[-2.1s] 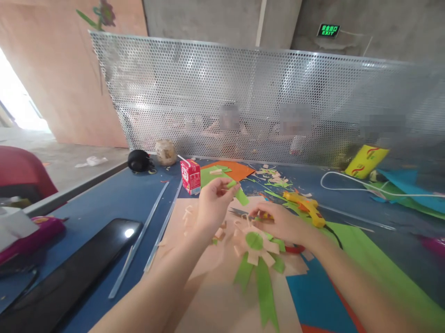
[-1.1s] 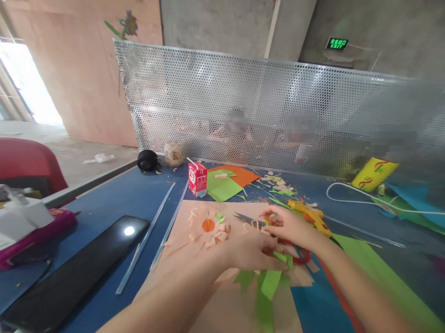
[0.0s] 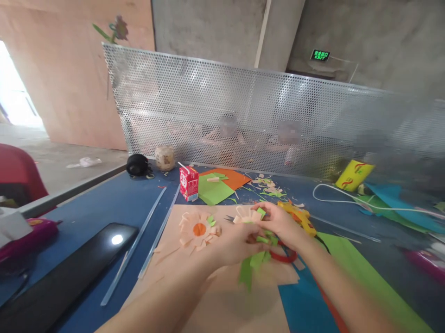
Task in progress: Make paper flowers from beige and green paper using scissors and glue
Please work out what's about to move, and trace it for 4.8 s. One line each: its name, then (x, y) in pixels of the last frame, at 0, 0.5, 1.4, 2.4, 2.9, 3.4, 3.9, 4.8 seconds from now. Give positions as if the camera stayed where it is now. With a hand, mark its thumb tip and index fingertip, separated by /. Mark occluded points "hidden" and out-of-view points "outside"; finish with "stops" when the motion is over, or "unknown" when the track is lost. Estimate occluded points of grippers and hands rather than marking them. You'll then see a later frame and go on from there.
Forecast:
green paper strip: (259, 258) (223, 197) (239, 203) (246, 202) (249, 204) (253, 200) stops
beige paper flower with green center and ribbons: (253, 236) (248, 233) (249, 230) (253, 223) stops
left hand: (270, 248)/(269, 247) (229, 191)/(222, 189) (249, 204)/(243, 206) (237, 201)/(244, 196) (246, 208)/(245, 208) (247, 206)/(248, 215) (255, 213)/(247, 213) (257, 212)/(247, 215)
right hand: (255, 224)/(253, 210) (253, 223)/(251, 210) (252, 219)/(254, 209) (256, 212)/(260, 203) (256, 210)/(260, 201) (259, 208)/(263, 201) (257, 210)/(261, 203) (256, 210)/(260, 202)

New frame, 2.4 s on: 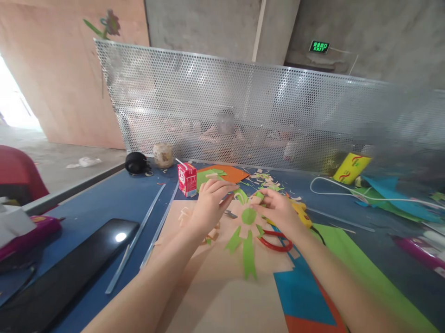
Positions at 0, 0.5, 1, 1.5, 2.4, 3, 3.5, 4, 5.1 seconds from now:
green paper strip: (241, 195) (245, 197) (248, 193) (246, 194) (247, 194) (248, 193) (249, 194) (247, 193) (227, 186)
beige paper flower with green center and ribbons: (248, 216) (248, 214) (250, 211) (247, 212) (247, 212) (246, 211) (248, 212) (246, 212) (235, 201)
left hand: (233, 194)/(240, 190) (242, 201)/(241, 201) (242, 199)/(243, 208) (250, 205)/(242, 206) (251, 204)/(243, 208) (249, 202)/(243, 203) (252, 203)/(245, 209) (248, 202)/(243, 203) (230, 192)/(228, 192)

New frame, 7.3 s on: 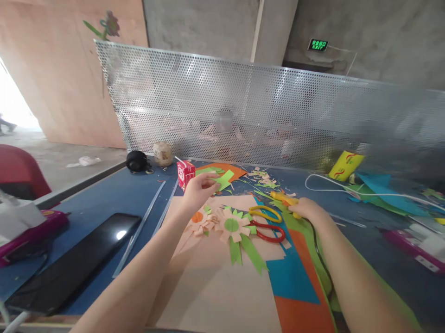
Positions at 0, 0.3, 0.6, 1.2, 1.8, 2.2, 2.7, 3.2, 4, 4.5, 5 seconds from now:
green paper strip: (225, 179) (219, 177) (212, 173) (220, 176) stops
yellow hot glue gun: (287, 202) (284, 187) (280, 173) (255, 183) (252, 185) (252, 185) (253, 183) (256, 183) (256, 183) (254, 183) (266, 186)
left hand: (221, 185)/(219, 179) (220, 183)/(216, 182) (216, 178)/(212, 181) (220, 181)/(215, 185) (219, 181)/(214, 185) (218, 181)/(214, 186) (219, 181)/(214, 185) (221, 181)/(215, 186) (221, 182)/(214, 187) (221, 181)/(215, 187) (222, 182)/(218, 185)
right hand: (288, 209)/(290, 208) (284, 193)/(287, 197) (276, 180)/(277, 184) (256, 198)/(266, 197) (257, 201)/(265, 195) (257, 200)/(265, 196) (259, 198)/(266, 195) (259, 198)/(266, 194) (261, 197)/(268, 194) (260, 198)/(267, 195) (267, 192)/(271, 197)

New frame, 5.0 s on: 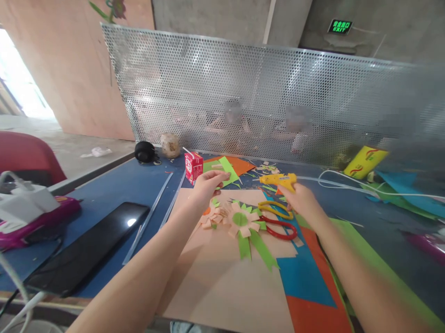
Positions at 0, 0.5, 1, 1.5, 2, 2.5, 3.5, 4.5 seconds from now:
green paper strip: (229, 169) (223, 163) (220, 158) (219, 158) (225, 161) (241, 168) stops
beige paper flower with green center and ribbons: (240, 219) (240, 219) (242, 219) (243, 213) (252, 197) (260, 196) stops
yellow hot glue gun: (280, 180) (277, 194) (288, 195) stops
left hand: (231, 174)/(228, 177) (226, 167)/(222, 170) (223, 164)/(218, 166) (224, 165)/(219, 166) (229, 168)/(223, 169) (243, 177)/(239, 177) (245, 179)/(243, 181) (244, 179)/(244, 181)
right hand: (279, 186)/(282, 192) (268, 194)/(271, 193) (250, 213)/(252, 212) (251, 207)/(254, 205) (259, 199)/(260, 192) (268, 195)/(269, 190) (270, 193)/(271, 187) (271, 193)/(271, 187)

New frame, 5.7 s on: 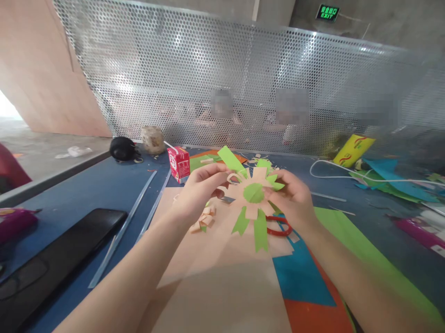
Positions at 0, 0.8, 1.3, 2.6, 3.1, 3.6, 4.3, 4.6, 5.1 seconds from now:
green paper strip: (232, 161) (235, 166) (234, 166) (215, 256) (210, 250) (222, 233) (235, 155) (232, 159) (230, 163)
beige paper flower with green center and ribbons: (254, 193) (252, 193) (252, 195) (267, 233) (264, 229) (264, 211) (248, 195) stops
left hand: (231, 174)/(232, 176) (213, 169)/(215, 163) (231, 168)/(236, 181) (244, 251)/(244, 245) (247, 257)/(255, 234) (243, 243)/(254, 203) (244, 182)/(241, 180) (243, 180)/(240, 179) (241, 183)/(237, 177)
right hand: (264, 189)/(264, 182) (262, 187)/(261, 181) (263, 190)/(264, 185) (295, 226)/(282, 234) (284, 227)/(280, 230) (281, 216)/(281, 214) (262, 193)/(267, 186) (260, 195)/(265, 188) (257, 194)/(261, 189)

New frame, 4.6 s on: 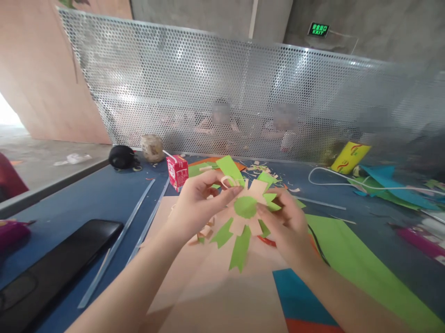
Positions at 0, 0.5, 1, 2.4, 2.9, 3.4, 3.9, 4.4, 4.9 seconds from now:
green paper strip: (230, 170) (228, 174) (227, 172) (226, 176) (231, 169) (229, 181) (230, 184) (233, 184) (230, 185)
left hand: (241, 192)/(239, 190) (240, 195)/(236, 188) (239, 191)/(235, 191) (235, 191)/(237, 183) (211, 182)/(222, 159) (218, 184)/(225, 169) (216, 183)/(228, 189) (237, 197)/(235, 197) (234, 194)/(235, 196)
right hand: (258, 206)/(263, 199) (255, 205)/(259, 200) (255, 204)/(258, 199) (254, 205)/(256, 198) (254, 197)/(257, 196) (251, 200)/(257, 201) stops

